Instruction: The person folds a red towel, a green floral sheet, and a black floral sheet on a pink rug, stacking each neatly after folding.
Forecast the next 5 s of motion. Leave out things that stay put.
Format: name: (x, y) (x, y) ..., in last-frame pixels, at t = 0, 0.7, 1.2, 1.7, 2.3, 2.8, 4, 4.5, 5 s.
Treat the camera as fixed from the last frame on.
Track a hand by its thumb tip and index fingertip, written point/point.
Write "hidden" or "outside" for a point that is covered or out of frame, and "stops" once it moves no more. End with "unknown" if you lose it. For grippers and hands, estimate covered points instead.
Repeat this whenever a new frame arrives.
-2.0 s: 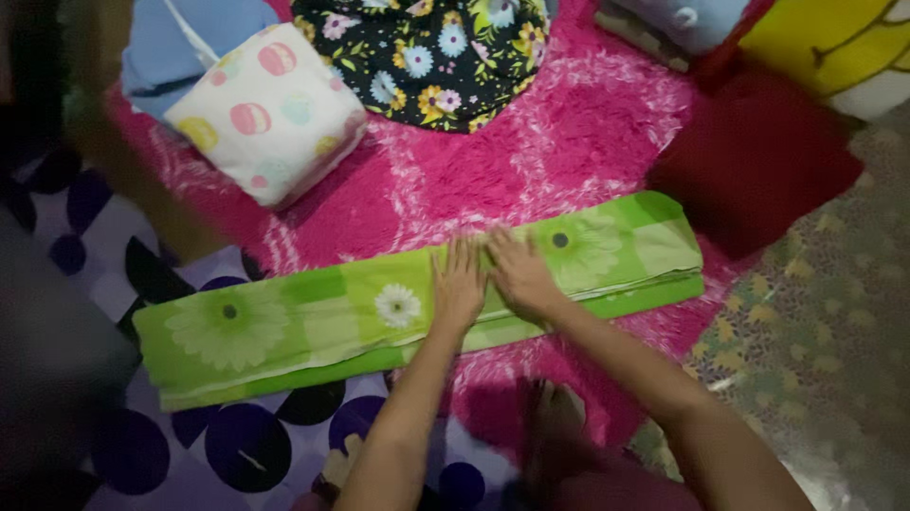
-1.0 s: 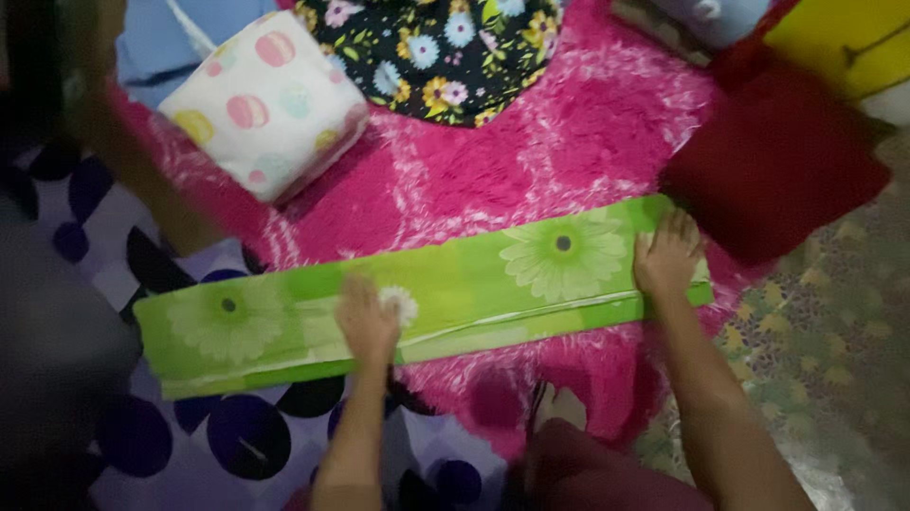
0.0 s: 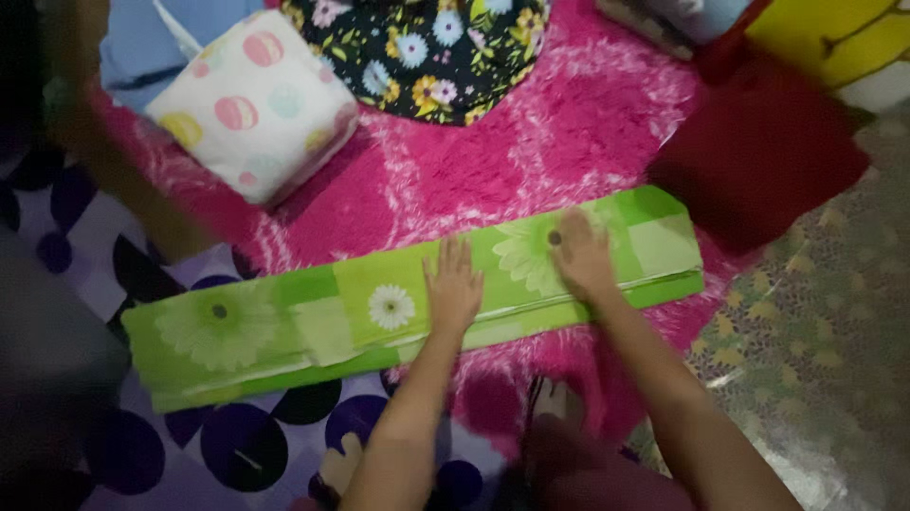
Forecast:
green floral sheet: (419, 298) (419, 298) (419, 298) (419, 298) (419, 298) (419, 298) (439, 289) (519, 268) (544, 255)
left hand: (482, 272)/(464, 236) (476, 276)/(461, 242) (467, 279)/(451, 248) (443, 290)/(421, 260) (392, 315)/(358, 288) (305, 336)/(265, 338) (425, 284)/(391, 260) (516, 293)/(506, 267) (507, 248)/(487, 213)
right hand: (553, 252)/(567, 215) (617, 228)/(638, 212) (589, 252)/(612, 215) (463, 276)/(455, 235) (455, 290)/(471, 250) (400, 311)/(408, 271) (396, 200)/(380, 215) (554, 229)/(557, 233) (669, 216)/(666, 200)

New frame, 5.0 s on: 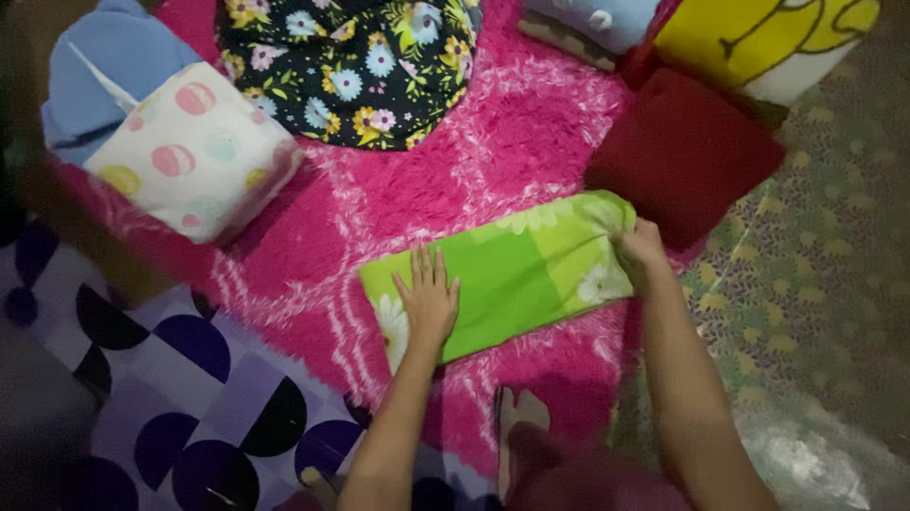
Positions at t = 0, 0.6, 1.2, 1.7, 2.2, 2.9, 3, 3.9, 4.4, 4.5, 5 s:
green floral sheet: (498, 278) (501, 284) (480, 267) (459, 182) (460, 188) (469, 185) stops
left hand: (455, 277)/(433, 245) (387, 274)/(380, 272) (381, 259)/(365, 251) (417, 262)/(402, 255) (420, 272)/(415, 260) (376, 251)/(341, 233) (394, 244)/(362, 222) (392, 242)/(365, 219) (363, 231)/(349, 237) (365, 236)/(355, 245) (390, 212)/(390, 208)
right hand: (609, 232)/(606, 217) (606, 246)/(615, 244) (598, 231)/(600, 222) (538, 113)/(538, 79) (480, 160)/(468, 142) (452, 183)/(454, 161) (408, 212)/(399, 180) (482, 132)/(489, 99) (477, 193)/(476, 157) (516, 151)/(529, 116) (463, 259)/(440, 219)

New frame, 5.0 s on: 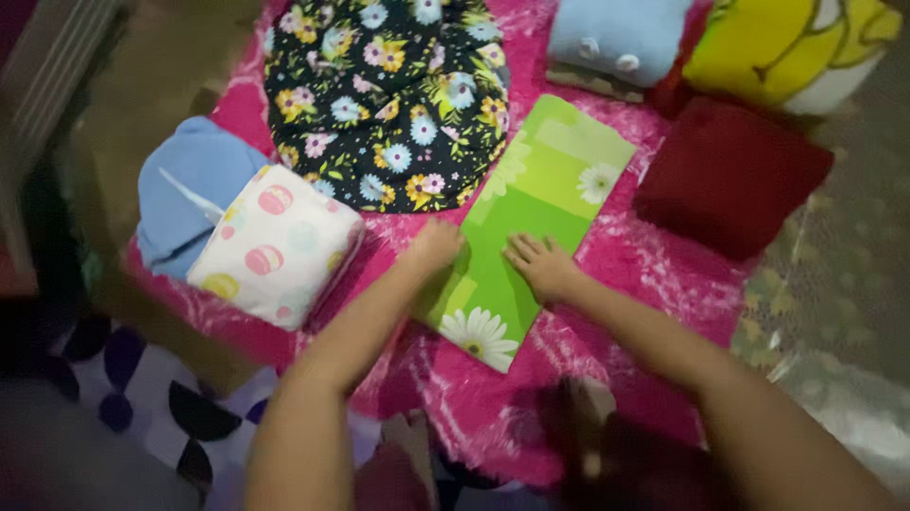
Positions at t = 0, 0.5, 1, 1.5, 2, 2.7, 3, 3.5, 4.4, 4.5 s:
green floral sheet: (529, 231) (526, 232) (542, 223) (550, 209) (542, 225) (544, 219) (545, 219) (541, 219) (537, 239) (539, 233)
left hand: (451, 250)/(450, 246) (440, 272)/(465, 255) (464, 262)/(470, 243) (483, 237)/(473, 236) (493, 222)/(471, 226) (498, 214)/(480, 214) (499, 215)/(481, 217) (451, 173)/(448, 180) (470, 275)/(488, 233) (483, 266)/(486, 235)
right hand: (534, 288)/(505, 252) (533, 321)/(529, 292) (522, 311)/(539, 276) (563, 280)/(558, 291) (574, 266)/(577, 278) (530, 257)/(556, 234) (536, 247)/(565, 224) (585, 265)/(611, 237) (573, 287)/(570, 265) (572, 278)/(579, 263)

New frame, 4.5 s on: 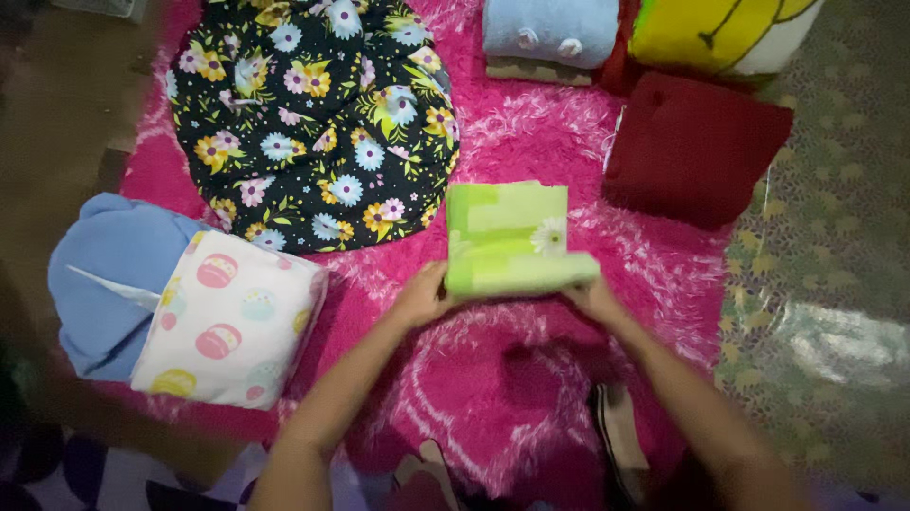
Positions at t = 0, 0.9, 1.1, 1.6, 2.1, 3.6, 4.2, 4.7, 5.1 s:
green floral sheet: (513, 244) (504, 253) (504, 253) (504, 253) (504, 253) (512, 253) (535, 96) (533, 105) (539, 129)
left hand: (465, 294)/(460, 259) (486, 237)/(474, 198) (496, 246)/(490, 210) (447, 215)/(418, 191) (471, 244)/(464, 210) (457, 266)/(470, 281) (461, 127)/(453, 112) (475, 138)/(466, 127) (401, 216)/(379, 206)
right hand: (557, 280)/(560, 261) (567, 224)/(588, 198) (514, 235)/(532, 200) (566, 238)/(594, 221) (519, 249)/(537, 219) (548, 242)/(541, 244) (575, 126)/(582, 107) (564, 140)/(591, 105) (535, 161)/(556, 111)

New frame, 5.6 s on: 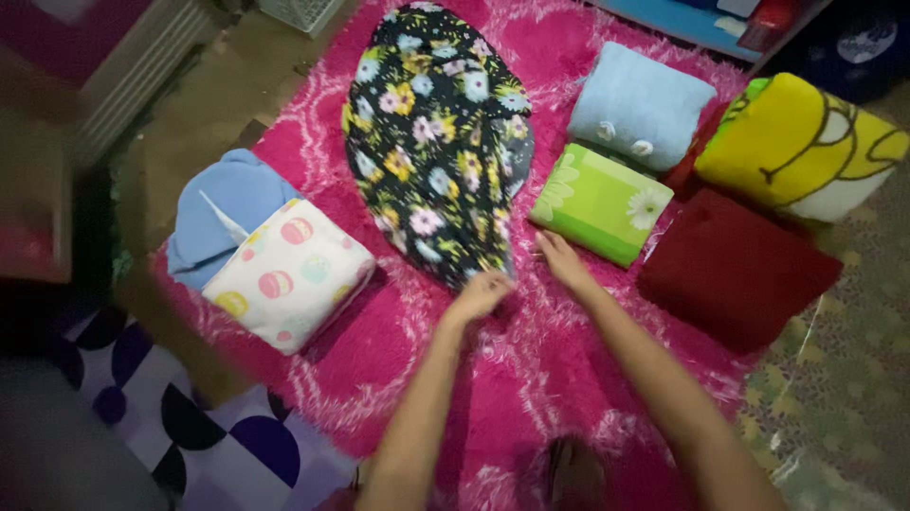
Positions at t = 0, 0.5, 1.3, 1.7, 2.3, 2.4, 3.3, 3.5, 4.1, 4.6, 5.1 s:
black floral sheet: (438, 145) (461, 202) (493, 299) (496, 321) (465, 292) (448, 165) (488, 223) (485, 224) (482, 226) (490, 240) (482, 223)
left hand: (513, 284)/(513, 287) (472, 300)/(474, 296) (455, 315)/(434, 292) (471, 377)/(468, 367) (417, 243)/(404, 225) (398, 202)/(386, 171) (455, 324)/(393, 310) (457, 341)/(427, 316) (425, 326)/(406, 318) (373, 365)/(386, 365) (391, 328)/(390, 307)
right hand: (537, 235)/(535, 229) (536, 315)/(510, 307) (535, 277)/(556, 263) (515, 297)/(561, 273) (475, 226)/(476, 203) (498, 184)/(512, 151) (650, 275)/(624, 267) (597, 279)/(594, 281) (519, 296)/(544, 278) (650, 200)/(638, 191) (424, 331)/(425, 321)

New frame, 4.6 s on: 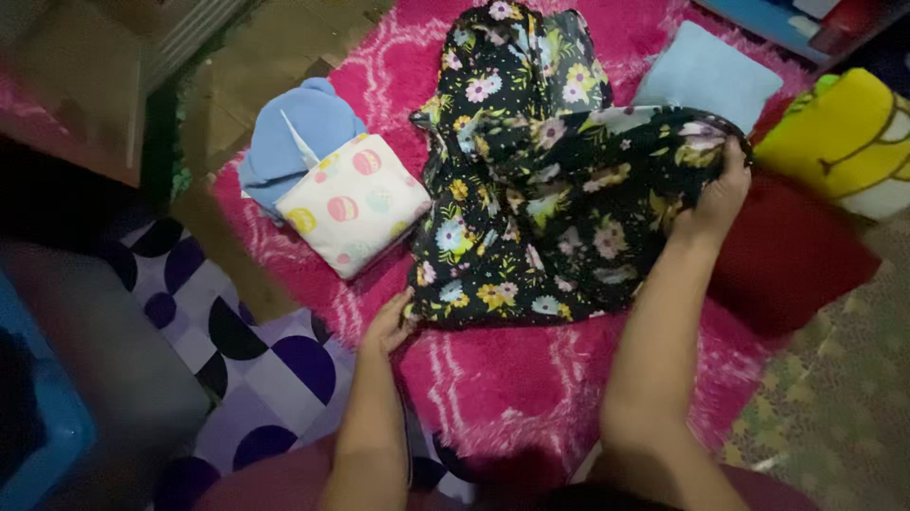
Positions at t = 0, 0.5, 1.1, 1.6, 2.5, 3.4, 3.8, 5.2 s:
black floral sheet: (540, 185) (533, 169) (535, 142) (532, 133) (516, 181) (534, 202) (528, 187) (531, 174)
left hand: (411, 289)/(422, 291) (439, 250)/(438, 234) (477, 201)/(483, 188) (502, 184)/(494, 173) (480, 276)/(452, 261) (518, 261)/(473, 225) (514, 288)/(466, 232) (518, 284)/(468, 228)
right hand: (721, 142)/(710, 134) (472, 255)/(473, 247) (509, 188)/(515, 181) (519, 173)/(509, 203) (605, 234)/(600, 235) (581, 201)/(568, 209) (524, 144)/(523, 147) (630, 121)/(642, 104)

